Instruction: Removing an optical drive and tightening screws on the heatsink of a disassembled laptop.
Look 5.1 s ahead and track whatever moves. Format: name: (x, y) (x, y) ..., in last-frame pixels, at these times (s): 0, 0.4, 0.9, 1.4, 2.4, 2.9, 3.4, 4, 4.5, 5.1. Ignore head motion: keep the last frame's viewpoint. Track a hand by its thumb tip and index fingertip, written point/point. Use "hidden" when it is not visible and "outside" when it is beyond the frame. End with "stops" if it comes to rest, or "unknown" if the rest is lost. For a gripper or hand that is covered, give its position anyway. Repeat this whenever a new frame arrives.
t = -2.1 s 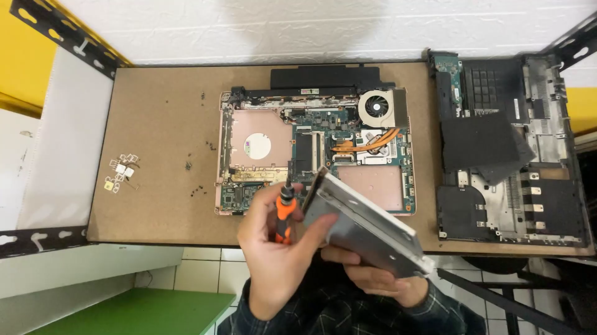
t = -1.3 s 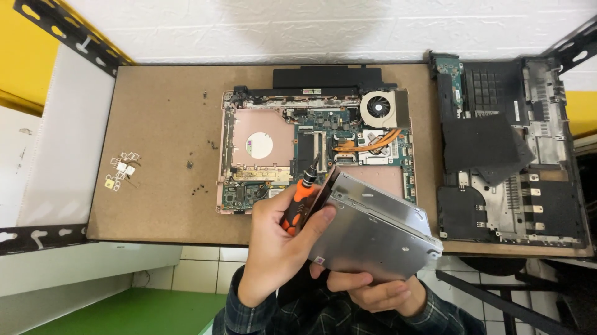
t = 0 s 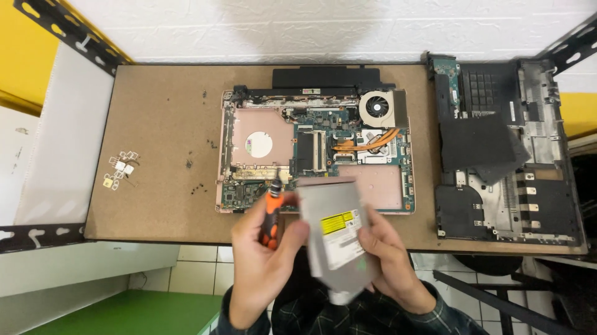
silver optical drive: (338, 238) (326, 228) (305, 214) (124, 94) (132, 116) (156, 109) (153, 101) stops
orange and black screwdriver: (272, 210) (264, 224) (226, 203) (62, 91) (73, 94) (106, 96) (127, 150) (180, 195) (192, 189) (220, 210)
left hand: (305, 222)/(305, 206) (299, 231)/(301, 215) (260, 208)/(259, 201) (86, 97)/(78, 100) (92, 104)/(88, 115) (125, 101)/(126, 104) (140, 142)/(153, 144) (191, 191)/(201, 191) (200, 190)/(207, 186) (222, 221)/(218, 220)
right hand: (358, 232)/(342, 211) (353, 238)/(360, 198) (360, 248)/(357, 203) (370, 236)/(363, 216) (356, 237)/(352, 222) (357, 237)/(352, 223) (374, 262)/(365, 256) (412, 274)/(407, 266) (337, 260)/(333, 251) (323, 246)/(327, 245)

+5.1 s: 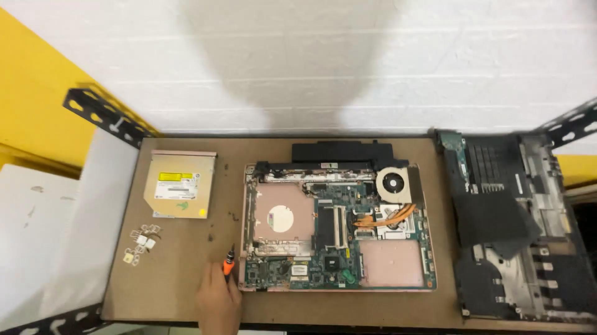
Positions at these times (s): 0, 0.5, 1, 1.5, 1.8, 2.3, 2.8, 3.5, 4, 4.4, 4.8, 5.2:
orange and black screwdriver: (229, 263) (206, 230) (171, 272) (214, 268) (291, 264) outside (245, 263) (233, 261) (155, 262) (175, 257) (175, 249) (175, 224)
opened pink laptop: (336, 226) (336, 226) (336, 226) (336, 226) (336, 226) (336, 226) (337, 207) (330, 203) stops
left hand: (230, 275)/(226, 274) (207, 249)/(204, 248) (189, 254)/(189, 249) (208, 272)/(235, 241) (296, 272)/(282, 233) outside/(394, 284) (261, 247)/(255, 241) (249, 250)/(250, 241) (180, 247)/(176, 242) (194, 247)/(197, 244) (194, 242)/(196, 239) (192, 215)/(193, 212)
right hand: (329, 288)/(333, 287) (336, 309)/(336, 300) outside/(333, 316) (397, 268)/(397, 250) (390, 267)/(393, 246) (392, 281)/(385, 269) (400, 256)/(422, 221) (400, 257)/(424, 226) (389, 257)/(410, 228) stops

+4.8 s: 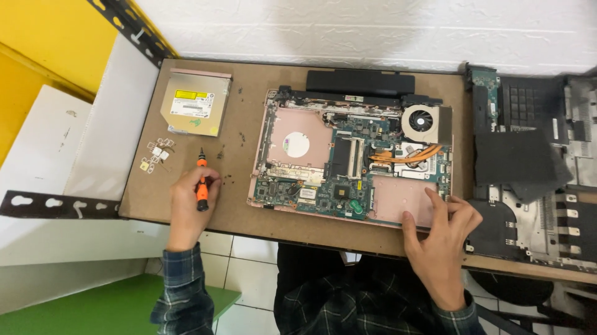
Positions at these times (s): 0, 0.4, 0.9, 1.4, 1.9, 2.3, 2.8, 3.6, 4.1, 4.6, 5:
orange and black screwdriver: (201, 181) (203, 159) (198, 162) (189, 175) (190, 176) (201, 191) (201, 189) (202, 184) stops
left hand: (217, 183)/(219, 180) (216, 157)/(218, 154) (216, 163)/(214, 158) (186, 183)/(192, 171) (181, 186)/(191, 176) (200, 168)/(204, 156) (219, 145)/(219, 143) (396, 231)/(383, 199) (400, 239)/(383, 197) (398, 240)/(388, 201) (402, 242)/(392, 210)
right hand: (403, 214)/(427, 192) (404, 216)/(427, 192) (404, 214)/(427, 192) (404, 215)/(426, 194) (404, 215)/(426, 195) (404, 216)/(427, 194) (405, 215)/(427, 192) (399, 234)/(399, 225) (400, 242)/(404, 236) stops

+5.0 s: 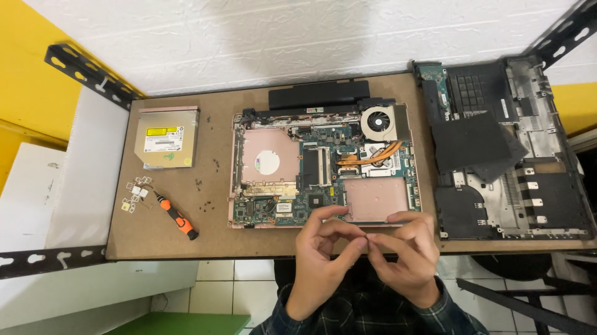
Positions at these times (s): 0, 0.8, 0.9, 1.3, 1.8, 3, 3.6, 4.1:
tiny black screw: (367, 237) (364, 237) (364, 238) (367, 236) (366, 232) (338, 187) (360, 123) hidden
left hand: (364, 239)/(351, 211) (361, 237)/(344, 207) (361, 237)/(344, 207) (363, 237)/(344, 210) (362, 233)/(345, 203) (335, 192)/(317, 164) (360, 123)/(351, 98) (367, 132)/(372, 105)
right hand: (365, 238)/(369, 236) (363, 238)/(367, 236) (364, 237)/(368, 235) (365, 239)/(371, 237) (369, 237)/(373, 233) (381, 224)/(384, 215) (375, 216)/(375, 207) (376, 215)/(376, 205)

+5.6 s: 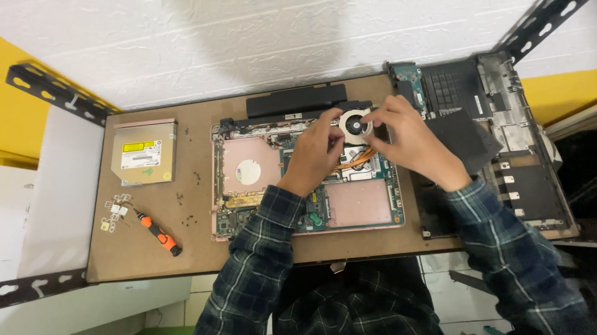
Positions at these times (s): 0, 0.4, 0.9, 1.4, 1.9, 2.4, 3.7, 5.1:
left hand: (341, 139)/(343, 111) (343, 141)/(342, 110) (343, 139)/(348, 114) (340, 133)/(352, 116) (339, 132)/(356, 116) (341, 132)/(352, 113) (344, 142)/(347, 114) (349, 133)/(336, 103)
right hand: (370, 140)/(364, 123) (357, 145)/(351, 125) (360, 143)/(361, 112) (360, 144)/(363, 114) (360, 144)/(361, 116) (361, 145)/(361, 117) (359, 146)/(359, 120) (354, 138)/(351, 137)

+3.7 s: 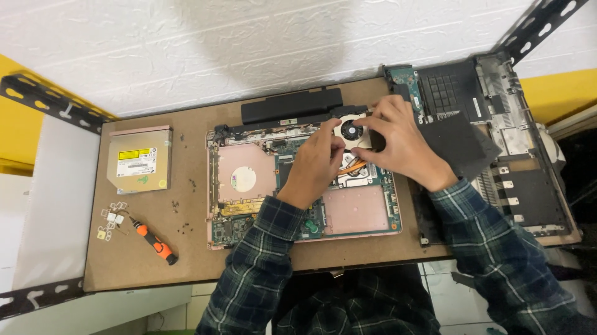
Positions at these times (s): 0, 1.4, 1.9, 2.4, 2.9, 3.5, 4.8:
left hand: (340, 148)/(342, 121) (344, 141)/(330, 111) (344, 145)/(329, 114) (336, 142)/(323, 115) (339, 149)/(340, 120) (340, 147)/(334, 117) (337, 145)/(330, 117)
right hand: (355, 152)/(355, 127) (349, 145)/(347, 144) (346, 146)/(345, 144) (355, 140)/(352, 136) (361, 143)/(357, 136) (355, 150)/(354, 128) (357, 152)/(355, 130)

